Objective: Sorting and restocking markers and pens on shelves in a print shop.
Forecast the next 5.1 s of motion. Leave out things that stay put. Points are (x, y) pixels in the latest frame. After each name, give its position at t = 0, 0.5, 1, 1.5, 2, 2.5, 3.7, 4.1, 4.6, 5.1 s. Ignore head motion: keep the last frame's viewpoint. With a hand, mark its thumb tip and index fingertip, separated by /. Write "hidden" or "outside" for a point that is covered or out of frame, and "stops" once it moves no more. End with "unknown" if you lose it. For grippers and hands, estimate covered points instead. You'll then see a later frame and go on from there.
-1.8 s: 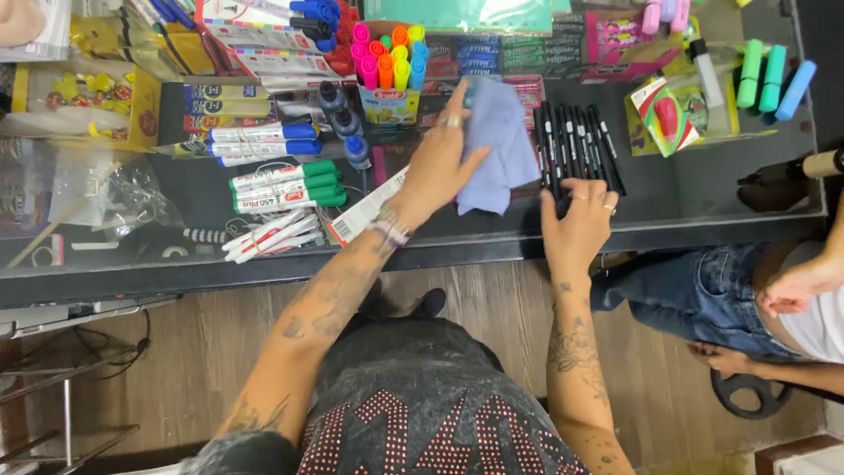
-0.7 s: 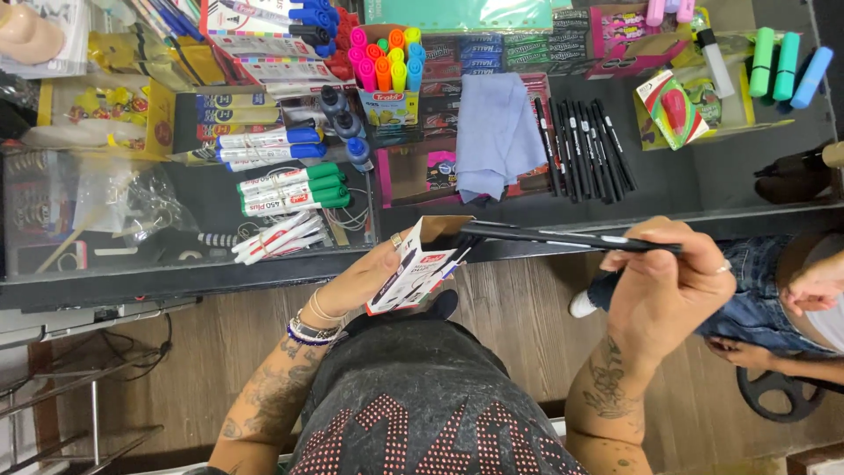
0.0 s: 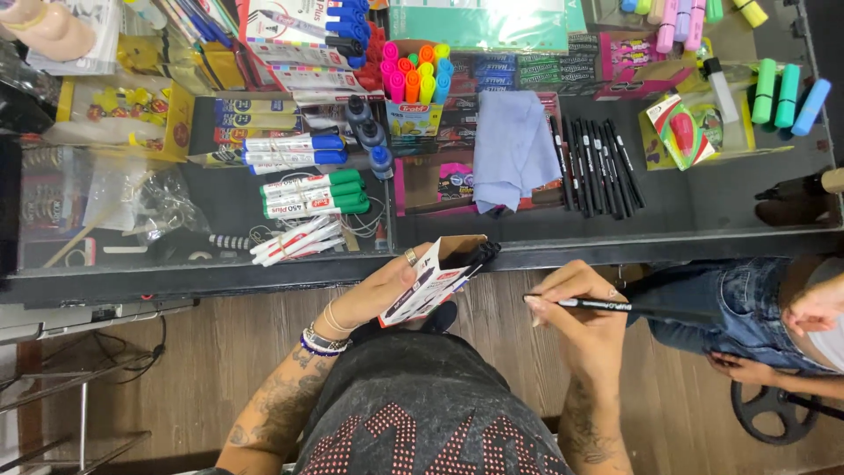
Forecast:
white cardboard marker box: (433, 280) (436, 287) (435, 282) (434, 273) (442, 265) (446, 265) (435, 262) (436, 263) (457, 263) (482, 264)
thin black marker: (607, 306) (568, 290) (528, 260) (488, 245) hidden hidden hidden hidden hidden hidden
thin black marker: (561, 162) (561, 162) (561, 162) (561, 162) (561, 162) (561, 162) (616, 267) (531, 256) (503, 248) (521, 260)
left hand: (420, 273)/(451, 247) (434, 281)/(463, 256) (431, 272)/(463, 248) (426, 259)/(463, 235) (436, 263)/(469, 228) (438, 273)/(463, 228) (427, 263)/(450, 230) (426, 263)/(454, 228) (453, 280)/(476, 232) (475, 281)/(497, 231)
right hand: (528, 303)/(548, 306) (528, 264)/(530, 287) (497, 260)/(499, 246) (493, 250)/(486, 223) (493, 244)/(503, 227) (475, 255)/(483, 244) (666, 281)/(715, 292) (557, 261)/(596, 268) (493, 255)/(510, 244) (501, 267)/(521, 258)

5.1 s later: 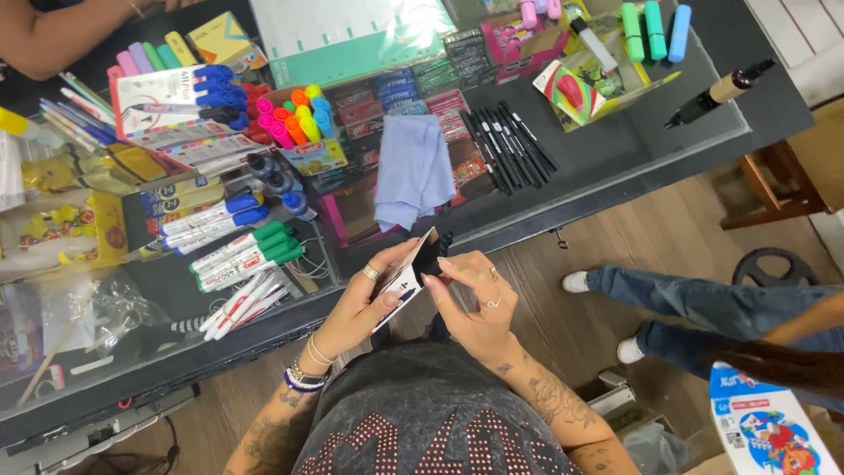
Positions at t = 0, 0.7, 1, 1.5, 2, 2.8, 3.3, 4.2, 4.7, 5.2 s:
white cardboard marker box: (409, 277) (466, 278) (473, 300) (486, 304) (506, 304) (526, 293) (528, 285) (556, 304) (573, 318) (498, 296)
left hand: (403, 296)/(417, 242) (453, 288)/(474, 241) (470, 300)/(484, 259) (463, 305)/(498, 274) (502, 362)/(516, 255) (515, 336)/(543, 250) (504, 326)/(531, 239) (531, 338)/(568, 268) (562, 340)/(588, 297) (492, 321)/(501, 265)
right hand: (425, 275)/(436, 262) (535, 272)/(546, 251) (502, 298)/(510, 253) (517, 308)/(526, 278) (595, 304)/(584, 286) (586, 295)/(593, 288) (601, 333)/(617, 333) (602, 350)/(608, 346) (603, 350)/(637, 325) (582, 199)/(582, 191)

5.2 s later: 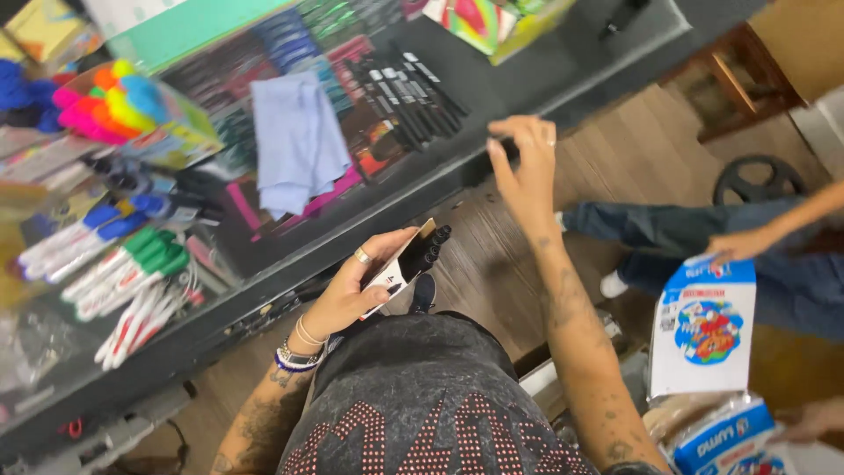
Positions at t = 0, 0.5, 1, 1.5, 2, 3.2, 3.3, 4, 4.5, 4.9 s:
white cardboard marker box: (402, 265) (340, 273) (350, 255) (356, 256) (355, 253) (276, 289) (280, 283) (317, 259) (320, 251) (317, 247)
thin black marker: (434, 82) (448, 70) (431, 257) (374, 261) (368, 261) hidden hidden hidden hidden hidden
thin black marker: hidden hidden (395, 98) (395, 98) (395, 98) (433, 82) (451, 87) (305, 272) (300, 265) (295, 262)
left hand: (392, 296)/(408, 229) (328, 297)/(345, 234) (344, 295)/(353, 223) (370, 297)/(358, 224) (366, 296)/(357, 221) (248, 338)/(285, 249) (252, 337)/(286, 247) (327, 301)/(316, 222) (329, 286)/(321, 215) (334, 281)/(315, 209)
right hand: (490, 138)/(489, 129) (493, 79)/(498, 77) (523, 245)/(556, 242) (389, 255)/(390, 251) (386, 246)/(385, 246) (470, 100)/(479, 97) (477, 93)/(482, 80) (355, 259)/(354, 251) (353, 245)/(335, 233) (341, 253)/(329, 236)

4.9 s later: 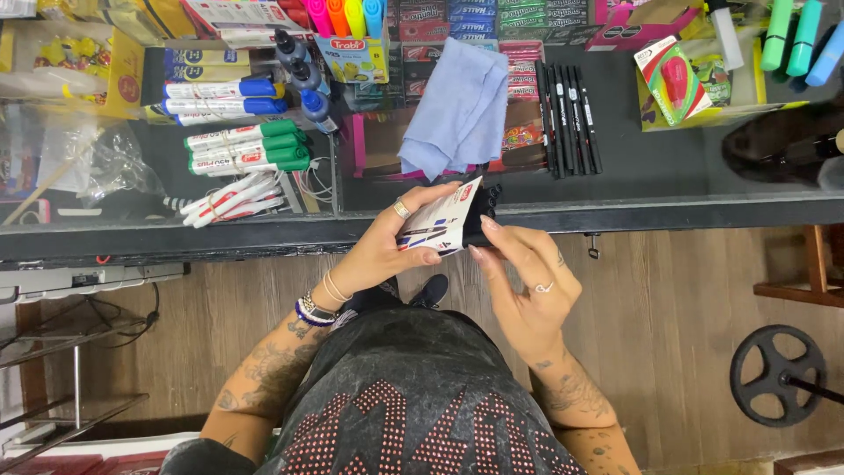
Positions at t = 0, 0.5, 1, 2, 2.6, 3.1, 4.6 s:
white cardboard marker box: (442, 220) (447, 226) (450, 223) (418, 196) (407, 196) stops
bunch of thin black markers: (568, 119) (568, 119) (568, 119) (562, 113) (573, 99) (664, 60) (608, 96)
left hand: (445, 260)/(454, 184) (453, 270)/(462, 190) (454, 266)/(463, 190) (441, 228)/(418, 156) (417, 204)/(413, 166) stops
right hand: (480, 243)/(487, 223) (485, 258)/(502, 248) (488, 256)/(502, 245) (541, 158)/(592, 132) (606, 134)/(622, 123) (631, 102)/(633, 87) (565, 110)/(575, 102)

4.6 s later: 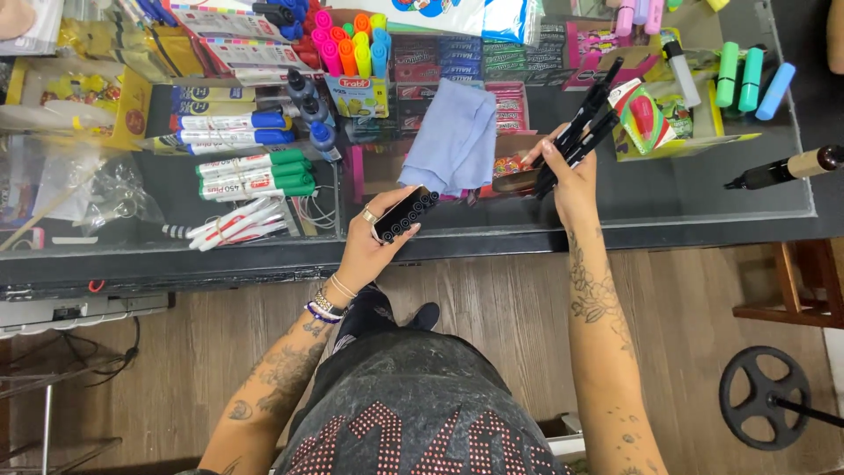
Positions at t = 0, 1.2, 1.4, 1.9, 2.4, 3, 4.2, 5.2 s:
white cardboard marker box: (402, 215) (401, 219) (405, 218) (422, 239) (414, 233) (417, 236) (425, 266) (437, 231)
bunch of thin black markers: (580, 129) (555, 136) (560, 134) (573, 168) (569, 162) (565, 171) (493, 276) (497, 249)
left hand: (417, 225)/(412, 188) (414, 228)/(411, 192) (418, 228)/(417, 188) (421, 246)/(424, 204) (422, 248)/(414, 202) (429, 251)/(415, 204) (431, 276)/(443, 263) (433, 221)/(459, 200)
right hand: (544, 141)/(552, 135) (518, 151)/(530, 149) (530, 146)/(533, 148) (557, 167)/(548, 167) (539, 154)/(538, 145) (543, 157)/(539, 151) (468, 257)/(459, 262) (512, 211)/(509, 206)

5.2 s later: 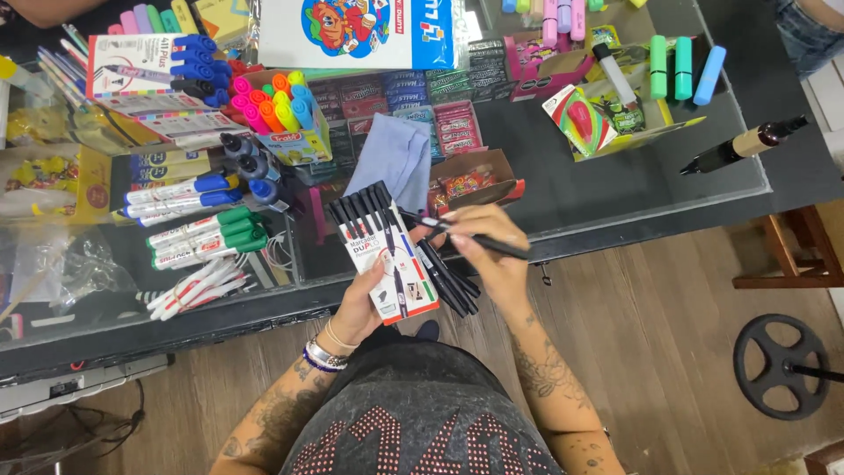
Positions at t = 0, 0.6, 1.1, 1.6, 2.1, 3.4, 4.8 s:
white cardboard marker box: (389, 264) (387, 252) (385, 259) (405, 275) (397, 282) (394, 238) (385, 241)
bunch of thin black markers: (446, 274) (439, 247) (433, 255) (451, 261) (448, 258) (529, 167) (523, 171)
left hand: (381, 256)/(409, 228) (381, 248)/(399, 217) (385, 254)/(398, 222) (413, 288)/(410, 258) (411, 294)/(416, 269) (407, 253)/(412, 215) (404, 250)/(409, 217)
right hand: (451, 237)/(449, 232) (472, 232)/(454, 235) (454, 249)/(441, 246) (469, 247)/(465, 255) (454, 241)/(427, 209) (495, 161)/(503, 152) (496, 166)/(492, 157)

